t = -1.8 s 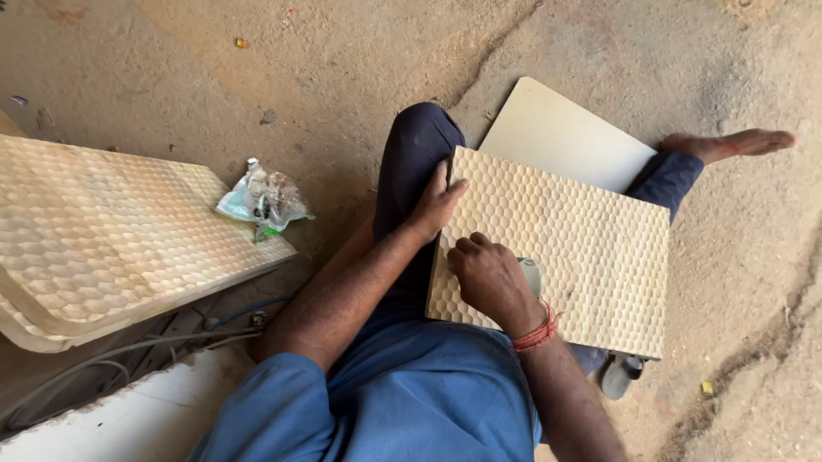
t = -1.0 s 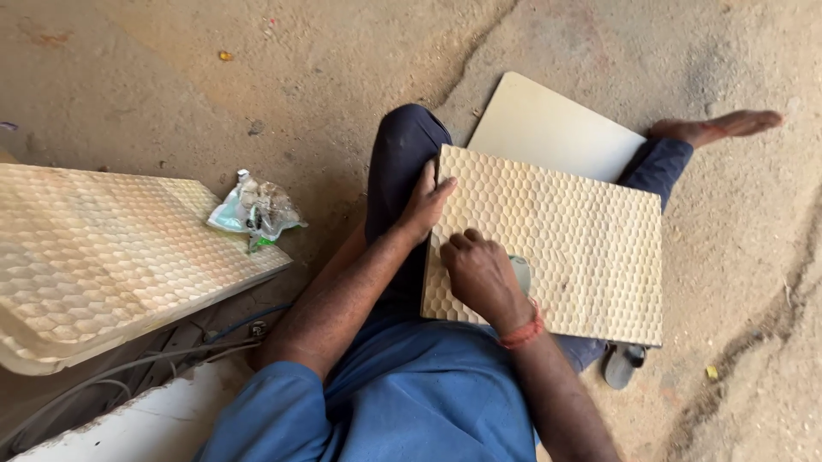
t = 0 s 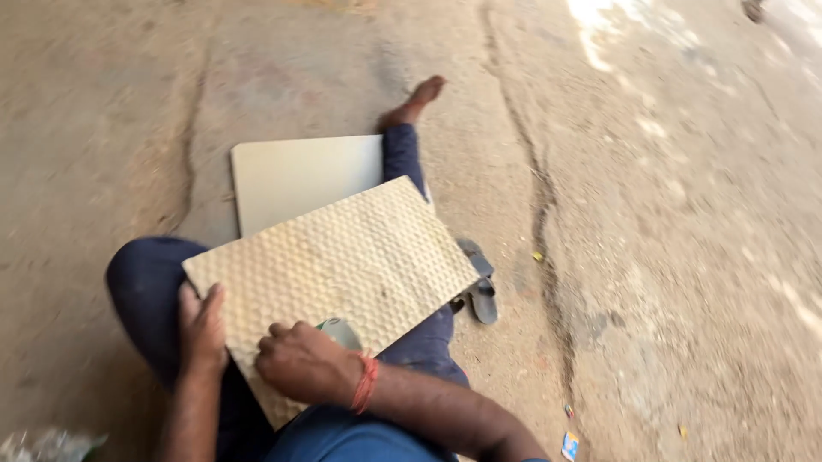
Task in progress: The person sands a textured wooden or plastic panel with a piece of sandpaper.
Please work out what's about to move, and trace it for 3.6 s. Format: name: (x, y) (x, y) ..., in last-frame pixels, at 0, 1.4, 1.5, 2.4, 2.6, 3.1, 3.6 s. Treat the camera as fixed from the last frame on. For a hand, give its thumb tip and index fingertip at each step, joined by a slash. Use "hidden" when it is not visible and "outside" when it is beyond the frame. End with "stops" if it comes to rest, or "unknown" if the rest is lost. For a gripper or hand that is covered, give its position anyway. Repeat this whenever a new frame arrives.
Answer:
honeycomb-textured panel with square corners: (337, 285) (328, 284) (325, 283) (326, 288) (326, 287) (324, 288) (319, 288)
left hand: (217, 286)/(211, 273) (208, 290)/(198, 277) (206, 290)/(200, 279) (207, 292)/(200, 278) stops
right hand: (273, 369)/(274, 366) (267, 377)/(270, 368) (266, 377)/(269, 366) (265, 381)/(265, 371) stops

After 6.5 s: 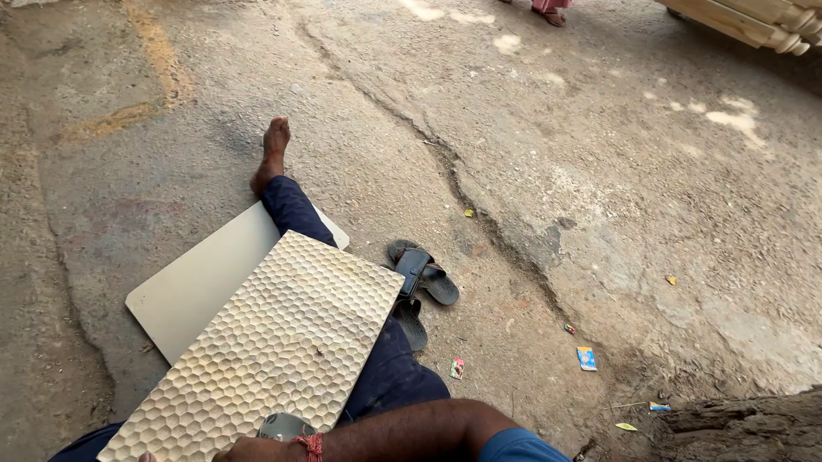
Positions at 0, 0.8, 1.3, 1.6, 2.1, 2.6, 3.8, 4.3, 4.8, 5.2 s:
folded green sandpaper: (284, 429) (282, 417) (273, 422) (274, 421) (273, 421) (275, 416) (280, 417) (282, 411) (288, 415) outside

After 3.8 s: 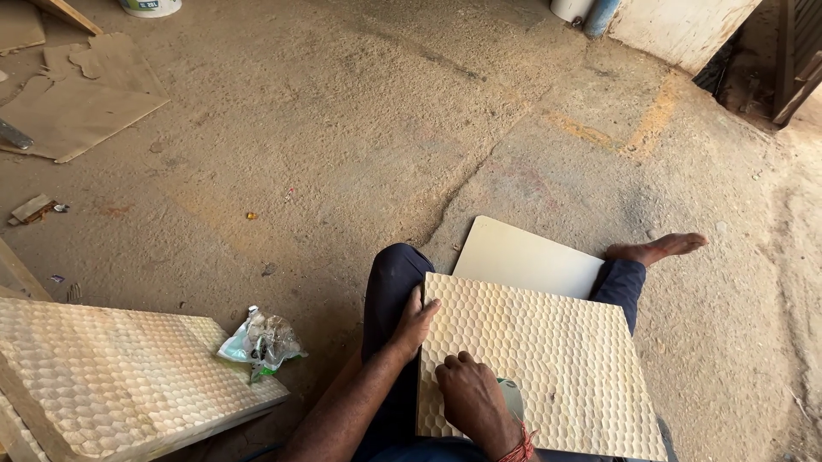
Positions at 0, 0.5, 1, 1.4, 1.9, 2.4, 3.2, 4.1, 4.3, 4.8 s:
folded green sandpaper: (509, 397) (512, 395) (512, 402) (469, 389) stops
left hand: (438, 299)/(435, 285) (440, 301)/(433, 286) (440, 306)/(434, 290) (441, 306)/(435, 289) (442, 305)/(431, 288) (448, 325)/(428, 308) (459, 321)/(432, 280) (436, 323)/(424, 297) (436, 323)/(426, 301) (441, 326)/(434, 307)

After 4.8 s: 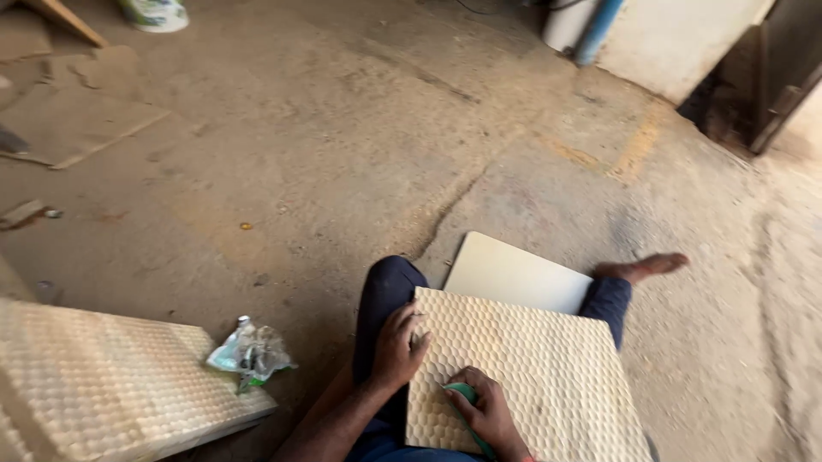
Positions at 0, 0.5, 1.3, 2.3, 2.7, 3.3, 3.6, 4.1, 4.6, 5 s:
folded green sandpaper: (462, 395) (465, 388) (432, 371) (366, 383) (364, 380) (366, 380) (362, 372) (369, 364) (369, 355) (381, 348)
left hand: (430, 334)/(423, 315) (437, 349)/(417, 315) (459, 386)/(437, 330) (421, 402)/(417, 393) (414, 406)/(413, 395) (414, 404)/(415, 396) (411, 403)/(412, 397) (417, 399)/(420, 391) (409, 402)/(413, 397) (413, 397)/(415, 400)
right hand: (449, 392)/(450, 387) (451, 382)/(452, 379) (506, 378)/(483, 355) (520, 378)/(518, 373) (516, 378)/(515, 375) (513, 380)/(513, 377) stops

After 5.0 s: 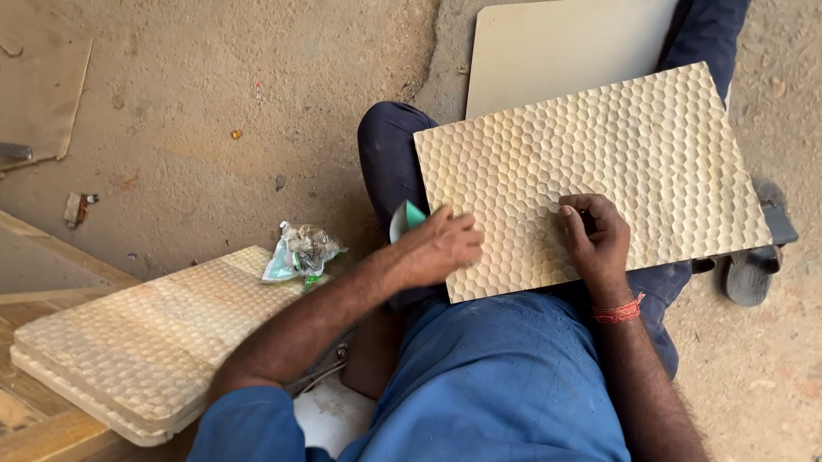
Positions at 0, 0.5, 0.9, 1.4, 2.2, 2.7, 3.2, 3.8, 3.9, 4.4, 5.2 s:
folded green sandpaper: (408, 222) (412, 212) (421, 222) (425, 226) (420, 218) (402, 237) (399, 249) (402, 252) (400, 256) (395, 261) (400, 257)
left hand: (461, 256)/(463, 258) (462, 255)/(462, 257) (461, 262)/(460, 265) (472, 266)/(472, 261) (471, 265)/(473, 266) (454, 262)/(465, 263) (454, 265)/(460, 261) (467, 272)/(462, 260) (468, 273)/(463, 261) (459, 278)/(459, 272) (470, 271)/(466, 264)

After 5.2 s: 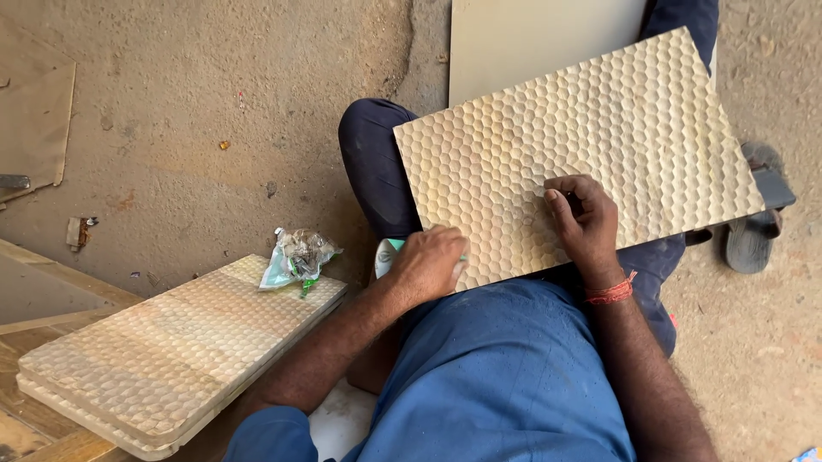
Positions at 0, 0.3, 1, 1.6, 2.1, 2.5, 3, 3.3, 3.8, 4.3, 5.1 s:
honeycomb-textured panel with square corners: (574, 166) (580, 160) (575, 165) (582, 161) (578, 161) (584, 165) (564, 169) (564, 169) (564, 169) (564, 169) (556, 169)
folded green sandpaper: (392, 255) (389, 258) (391, 254) (395, 247) (407, 260) (403, 248) (492, 218) (497, 243) (522, 232) (550, 229) (590, 218)
left hand: (462, 265)/(458, 258) (460, 274)/(455, 269) (456, 273)/(456, 264) (460, 272)/(459, 264) (465, 287)/(469, 275) (473, 271)/(471, 258) (504, 191)/(499, 189) (494, 199)/(503, 186) (484, 213)/(506, 196) (453, 198)/(430, 179) (441, 184)/(444, 155)
right hand: (552, 191)/(553, 183) (555, 191)/(556, 185) (552, 191)/(554, 186) (554, 192)/(556, 185) (552, 190)/(552, 184) (562, 192)/(561, 186) (484, 260)/(508, 192) (480, 277)/(508, 187) (522, 248)/(534, 179) (528, 220)/(540, 180) (613, 194)/(596, 168)

